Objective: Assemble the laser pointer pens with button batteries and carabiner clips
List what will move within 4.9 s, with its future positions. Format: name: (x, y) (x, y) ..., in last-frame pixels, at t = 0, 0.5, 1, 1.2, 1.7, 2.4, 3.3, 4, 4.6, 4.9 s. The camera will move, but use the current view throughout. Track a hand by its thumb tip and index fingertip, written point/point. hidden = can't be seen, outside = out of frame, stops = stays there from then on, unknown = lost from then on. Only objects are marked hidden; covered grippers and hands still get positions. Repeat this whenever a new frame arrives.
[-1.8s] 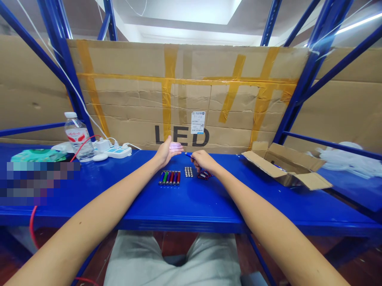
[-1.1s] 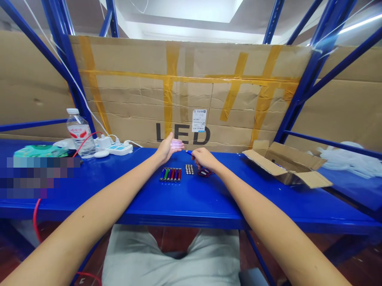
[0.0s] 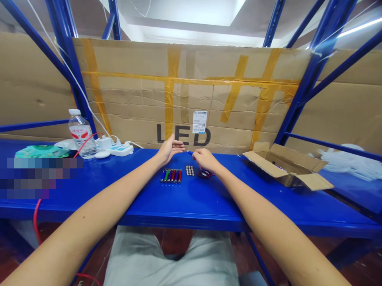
blue laser pointer pen: (190, 153) (191, 152) (192, 151) (193, 151) (193, 152) (193, 152) (190, 157) (187, 164) (191, 163) (191, 163)
left hand: (173, 133)/(183, 141) (172, 133)/(183, 141) (171, 132)/(185, 140) (171, 133)/(184, 140) (171, 133)/(184, 142) (172, 134)/(184, 142) (187, 157)/(189, 157) (184, 162)/(186, 163) (186, 165)/(187, 167) (185, 166)/(188, 169)
right hand: (194, 155)/(194, 160) (194, 155)/(195, 161) (194, 153)/(193, 156) (195, 152)/(193, 157) (196, 152)/(194, 159) (196, 153)/(195, 160) (192, 159)/(191, 156) (192, 164)/(190, 163) (192, 154)/(186, 151) (190, 154)/(185, 153)

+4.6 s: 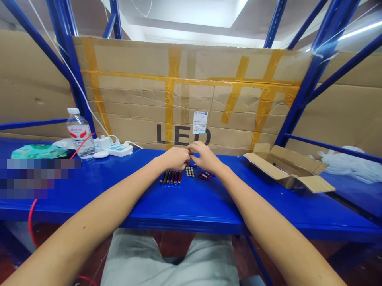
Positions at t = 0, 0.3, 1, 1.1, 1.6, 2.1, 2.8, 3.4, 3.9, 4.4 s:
red laser pointer pen: (180, 177) (180, 177) (180, 177) (180, 177) (180, 177) (180, 177) (180, 177) (180, 177) (179, 178) (185, 183)
left hand: (186, 166)/(187, 168) (185, 167)/(188, 171) (190, 171)/(195, 175) (190, 171)/(196, 176) (192, 178)/(197, 184) (201, 160)/(204, 166) (202, 159)/(204, 167) (184, 161)/(184, 163) (179, 169)/(181, 171) (179, 168)/(177, 167)
right hand: (192, 155)/(186, 152) (191, 155)/(185, 154) (192, 159)/(192, 161) (193, 158)/(193, 162) (193, 160)/(193, 164) (191, 145)/(191, 144) (191, 146)/(189, 146) (193, 156)/(193, 158) (180, 175)/(183, 177) (186, 181)/(188, 182)

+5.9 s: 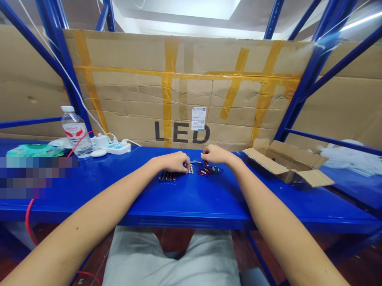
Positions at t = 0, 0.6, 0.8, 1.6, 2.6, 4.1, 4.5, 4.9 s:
red laser pointer pen: (205, 160) (204, 159) (204, 159) (202, 159) (199, 155) (199, 153) stops
silver button battery: hidden hidden hidden (186, 168) (193, 149) hidden hidden hidden
silver button battery: hidden hidden hidden hidden hidden (187, 169) (193, 148) (195, 148)
left hand: (186, 172)/(188, 173) (182, 170)/(185, 172) (182, 170)/(185, 172) (182, 170)/(182, 171) (191, 152)/(195, 151) (182, 171)/(183, 174) (190, 151)/(192, 152) (191, 152)/(197, 146)
right hand: (204, 157)/(208, 161) (203, 156)/(206, 161) (203, 156)/(206, 161) (202, 157)/(204, 161) (196, 152)/(196, 154) (200, 153)/(200, 156) (200, 154)/(198, 157) (196, 151)/(196, 153)

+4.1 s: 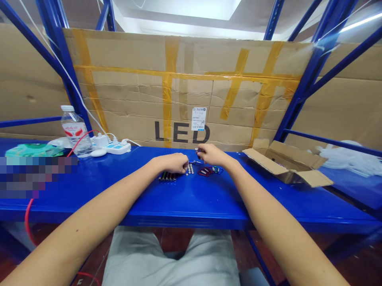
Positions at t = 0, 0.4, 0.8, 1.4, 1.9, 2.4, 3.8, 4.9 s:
silver button battery: (187, 169) (193, 148) (195, 148) hidden hidden hidden hidden hidden
silver button battery: hidden hidden hidden hidden hidden (187, 173) (196, 147) hidden
left hand: (182, 171)/(183, 174) (190, 151)/(192, 152) (191, 152)/(197, 146) (186, 175)/(184, 174) (193, 173)/(184, 171) (187, 174)/(185, 173) (191, 151)/(198, 149) (185, 149)/(185, 150)
right hand: (200, 153)/(200, 156) (200, 154)/(198, 157) (196, 151)/(196, 153) (196, 153)/(193, 152) (196, 155)/(195, 155) (196, 154)/(196, 154) (198, 154)/(198, 155) (194, 152)/(190, 155)

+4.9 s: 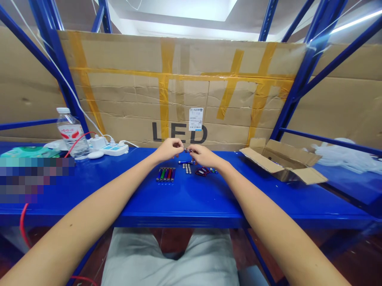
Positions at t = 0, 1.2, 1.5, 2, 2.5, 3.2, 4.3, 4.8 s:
red laser pointer pen: (190, 151) (189, 149) (192, 151) (191, 149) (192, 150) (189, 147) (184, 142) (171, 141)
red carabiner clip: hidden hidden hidden hidden hidden hidden (197, 170) (197, 146)
left hand: (183, 150)/(183, 150) (186, 151)/(186, 152) (185, 152)/(186, 153) (187, 151)/(187, 153) (187, 153)/(187, 154) (186, 148)/(185, 150) (178, 139)/(179, 140) (175, 135)/(176, 135)
right hand: (192, 153)/(188, 155) (190, 150)/(189, 154) (192, 155)/(190, 150) (192, 153)/(190, 151) (192, 152)/(190, 154) (192, 146)/(190, 145) (197, 175)/(201, 175) (195, 145)/(195, 144)

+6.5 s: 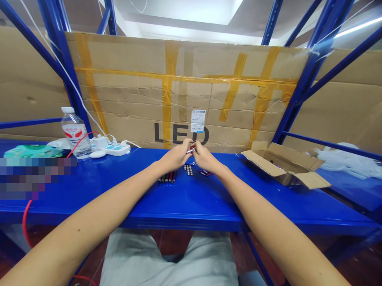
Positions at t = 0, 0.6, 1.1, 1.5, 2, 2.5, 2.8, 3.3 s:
red laser pointer pen: (189, 150) (188, 151) (186, 146) (187, 146) (195, 145) stops
red carabiner clip: (193, 148) (193, 149) (196, 147) (196, 157) (204, 156) (204, 158) hidden hidden
left hand: (191, 154)/(194, 143) (190, 153)/(190, 150) (185, 148)/(185, 147) (188, 148)/(189, 146) (178, 129)/(186, 135) (173, 128)/(185, 137) stops
right hand: (194, 151)/(190, 149) (194, 151)/(190, 150) (197, 152)/(194, 149) (192, 150)/(193, 156) (198, 145)/(196, 149) (199, 146)/(202, 151) (198, 146)/(197, 151) (198, 146)/(198, 152)

